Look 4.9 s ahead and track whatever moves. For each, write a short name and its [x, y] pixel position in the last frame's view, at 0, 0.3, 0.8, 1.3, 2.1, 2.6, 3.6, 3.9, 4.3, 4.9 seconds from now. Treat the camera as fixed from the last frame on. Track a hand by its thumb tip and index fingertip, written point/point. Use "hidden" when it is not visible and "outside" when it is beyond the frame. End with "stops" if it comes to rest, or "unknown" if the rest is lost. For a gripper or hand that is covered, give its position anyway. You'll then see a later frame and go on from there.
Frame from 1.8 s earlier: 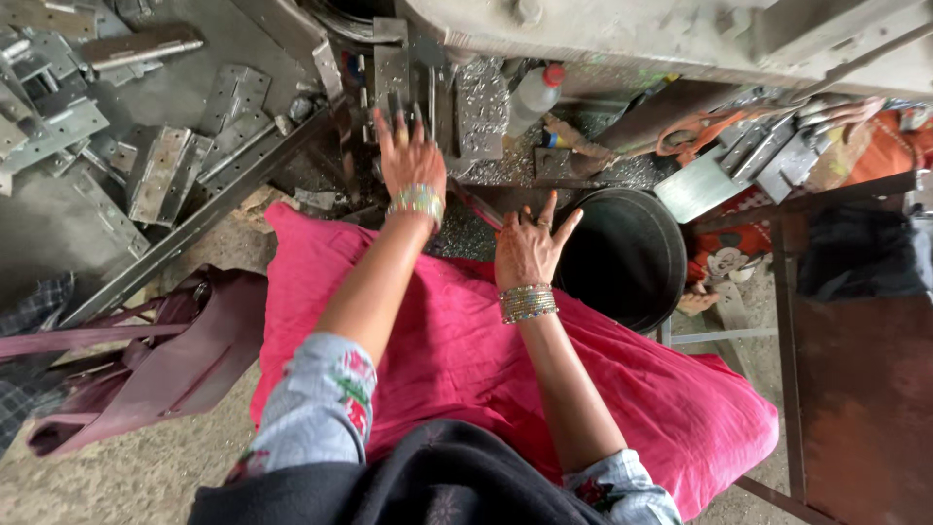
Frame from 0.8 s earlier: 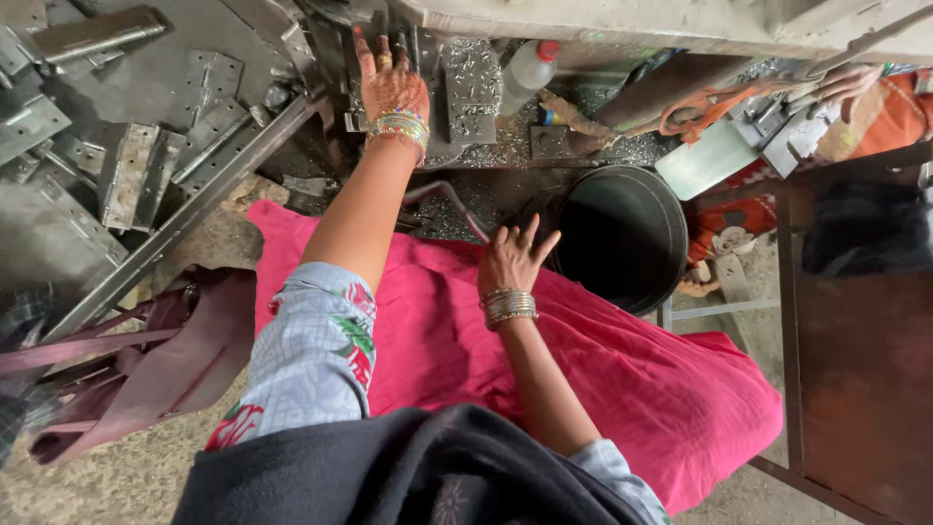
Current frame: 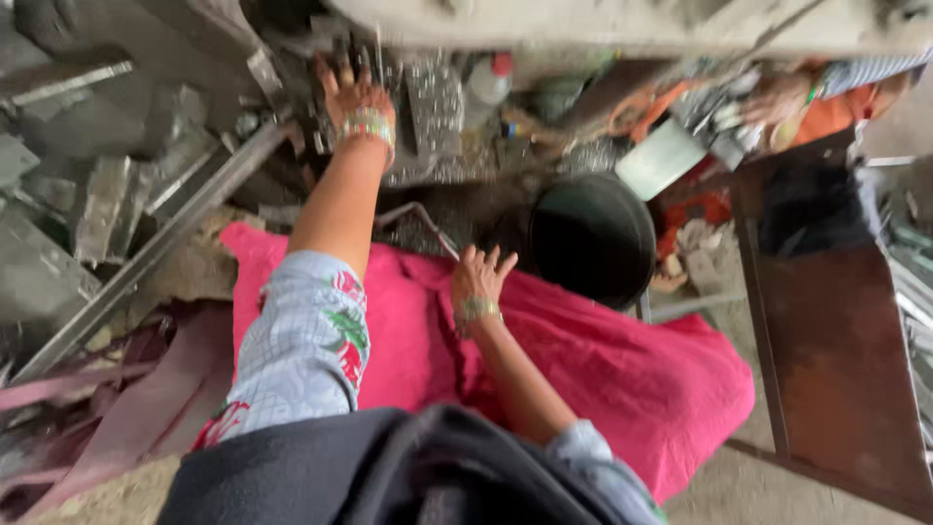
steel hinge: [364, 66] [372, 75] [363, 68] [377, 149] [379, 145] [379, 146] [383, 130] [382, 126] [374, 89] [363, 67]
left hand: [384, 110]/[380, 96] [383, 106]/[378, 92] [378, 108]/[371, 98] [393, 183]/[380, 158] [390, 169]/[384, 168] [395, 171]/[387, 172] [401, 153]/[391, 149] [396, 152]/[388, 145] [390, 120]/[386, 123] [380, 102]/[371, 97]
right hand: [469, 262]/[474, 253] [472, 272]/[479, 248] [464, 281]/[475, 251] [465, 256]/[472, 247] [473, 255]/[479, 246] [473, 251]/[479, 247] [473, 254]/[479, 248] [471, 259]/[477, 250] [471, 246]/[477, 241] [479, 255]/[486, 242]

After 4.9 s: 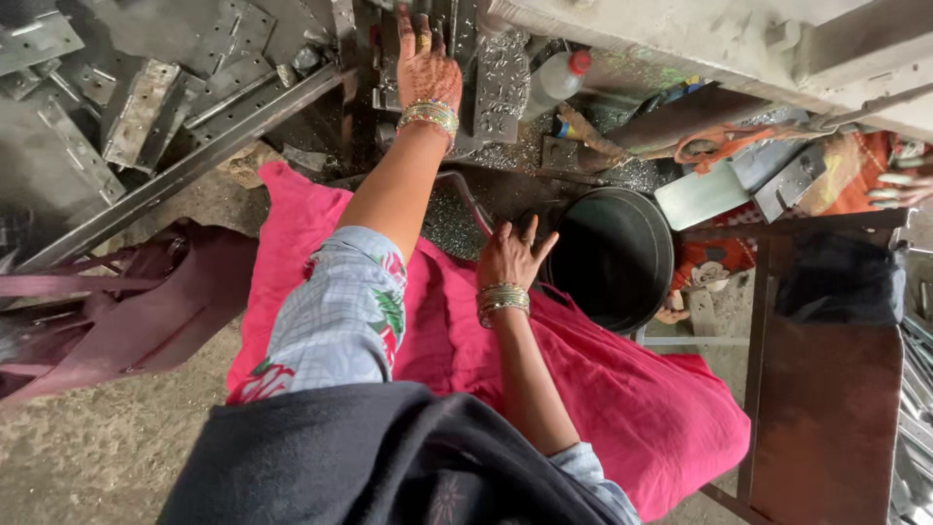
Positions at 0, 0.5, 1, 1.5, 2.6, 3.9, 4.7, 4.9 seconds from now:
bent metal lever with red grip: [471, 201] [463, 212] [470, 208] [473, 204] [467, 209] [462, 217] [463, 223] [460, 226]
steel hinge: [143, 112] [143, 112] [114, 95] [410, 132] [432, 83] [426, 71] [438, 78] [434, 139]
left hand: [441, 72]/[433, 65] [429, 98]/[424, 66] [148, 114]/[134, 101] [379, 98]/[378, 90] [448, 117]/[437, 108] [445, 126]/[425, 102] [437, 132]/[437, 123] [429, 174]/[427, 166]

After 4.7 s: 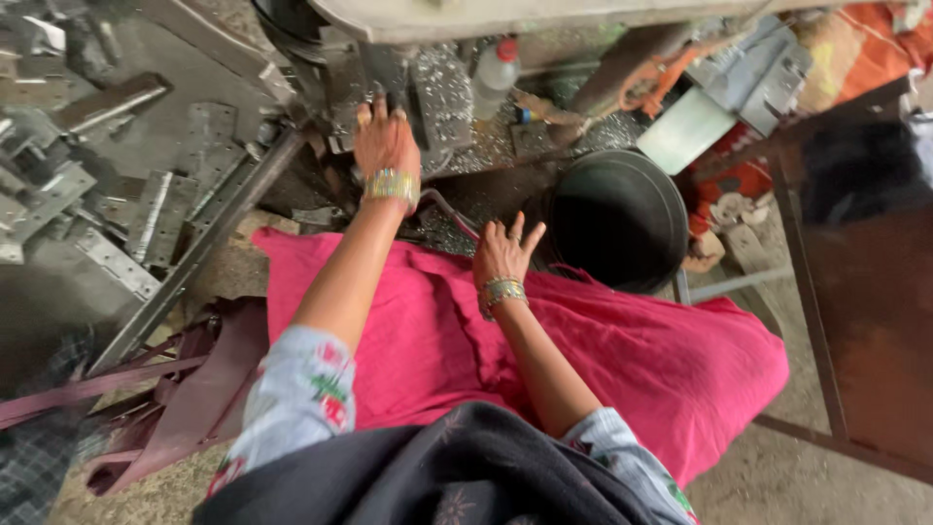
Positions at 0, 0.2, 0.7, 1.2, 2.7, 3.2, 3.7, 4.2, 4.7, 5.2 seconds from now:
steel hinge: [386, 88] [400, 144] [397, 137] [395, 102] hidden hidden hidden hidden hidden hidden
steel hinge: [115, 264] [115, 264] [115, 264] [115, 264] [81, 223] [385, 119] [385, 103] [384, 99] [370, 68] [366, 69]
left hand: [401, 137]/[400, 129] [405, 177]/[403, 172] [409, 149]/[405, 151] [409, 130]/[405, 133] [152, 215]/[138, 202] [399, 145]/[399, 151] [407, 132]/[406, 133] [411, 130]/[405, 128] [405, 94]/[397, 105] [413, 117]/[395, 105]

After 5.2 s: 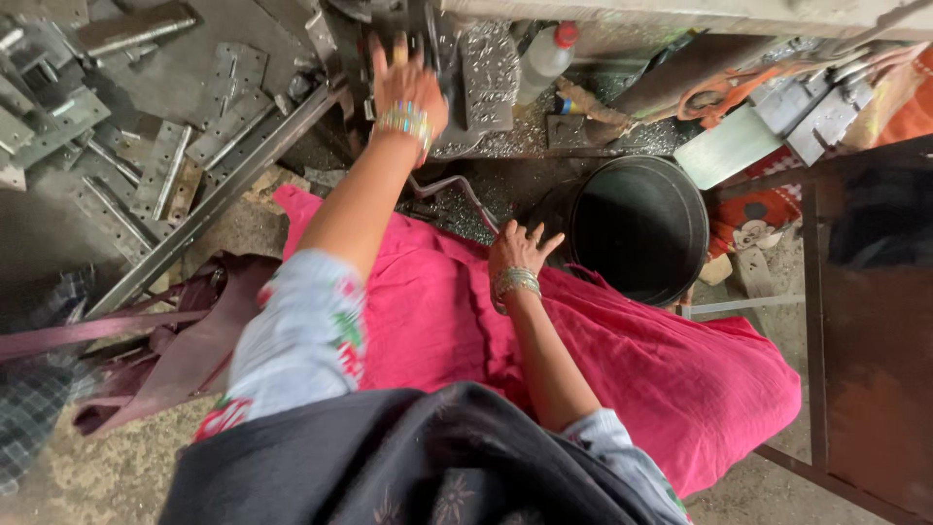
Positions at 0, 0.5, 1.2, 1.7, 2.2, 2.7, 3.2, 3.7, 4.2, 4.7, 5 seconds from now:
steel hinge: [410, 47] [436, 54] [421, 86] [424, 84] [424, 60] hidden hidden hidden hidden hidden hidden
steel hinge: [238, 134] [238, 134] [238, 134] [238, 134] [238, 134] [238, 134] [238, 122] [423, 82] [423, 98] [425, 89] [424, 56]
left hand: [442, 99]/[424, 84] [453, 100]/[455, 87] [437, 124]/[433, 124] [436, 121]/[432, 119] [433, 94]/[427, 100] [404, 78]/[405, 64] [214, 143]/[211, 121] [436, 116]/[433, 116] [434, 127]/[430, 120] [441, 113]/[434, 116] [438, 92]/[435, 81]
right hand: [506, 236]/[512, 230] [505, 225]/[508, 222] [498, 240]/[509, 225] [500, 241]/[509, 231] [501, 246]/[509, 238] [504, 263]/[510, 233] [504, 238]/[511, 233] [507, 232]/[514, 226] [499, 249]/[507, 219] [502, 237]/[509, 234] [500, 232]/[509, 225]

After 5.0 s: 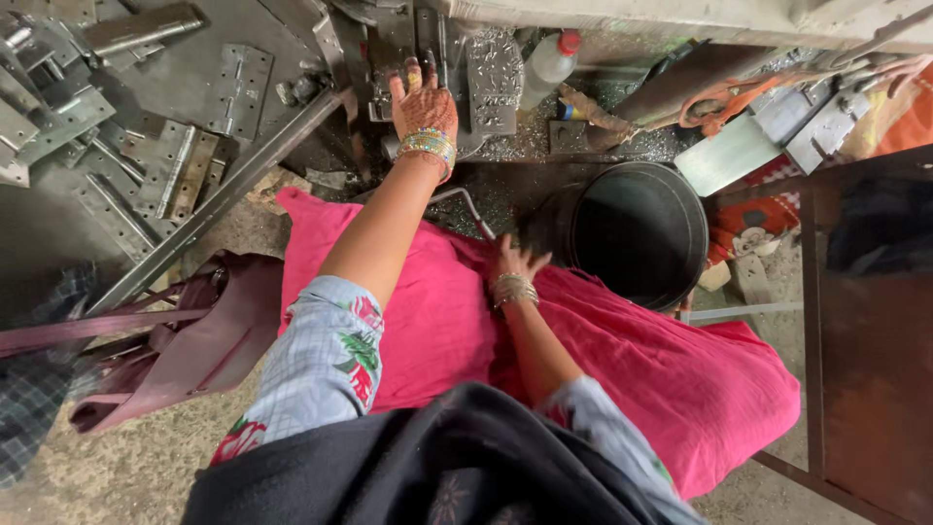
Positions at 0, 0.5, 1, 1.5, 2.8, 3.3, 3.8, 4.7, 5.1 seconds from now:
steel hinge: [429, 70] [422, 57] [434, 130] [430, 120] [431, 79] hidden hidden hidden hidden
steel hinge: [181, 171] [181, 171] [181, 171] [181, 171] [181, 171] [181, 171] [176, 162] [425, 105] [427, 97]
left hand: [441, 106]/[439, 95] [435, 83]/[426, 73] [443, 155]/[444, 136] [439, 149]/[433, 148] [442, 106]/[437, 110] [419, 75]/[414, 66] [151, 179]/[123, 163] [448, 131]/[441, 122] [440, 140]/[437, 131]
right hand: [500, 246]/[509, 239] [498, 262]/[514, 237] [507, 240]/[510, 240] [508, 241]/[515, 234] [499, 250]/[508, 238] [498, 271]/[507, 235] [501, 257]/[510, 247] [512, 241]/[519, 233] [503, 259]/[514, 237]

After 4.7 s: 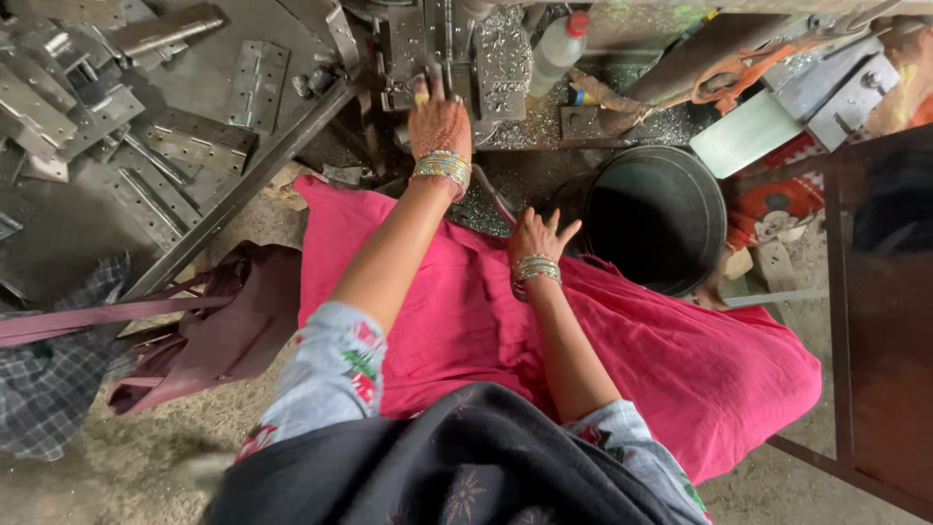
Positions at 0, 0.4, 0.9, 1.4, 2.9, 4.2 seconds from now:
steel hinge: [436, 83] [437, 75] [452, 74] [446, 47] [435, 113] [434, 38]
left hand: [459, 111]/[452, 103] [450, 120]/[447, 111] [464, 105]/[457, 109] [456, 78]/[453, 75] [443, 145]/[441, 141] [449, 77]/[445, 80]
right hand: [523, 222]/[530, 215] [514, 241]/[526, 220] [521, 233]/[531, 220] [519, 235]/[526, 222] [520, 214]/[530, 204] [517, 238]/[527, 222]

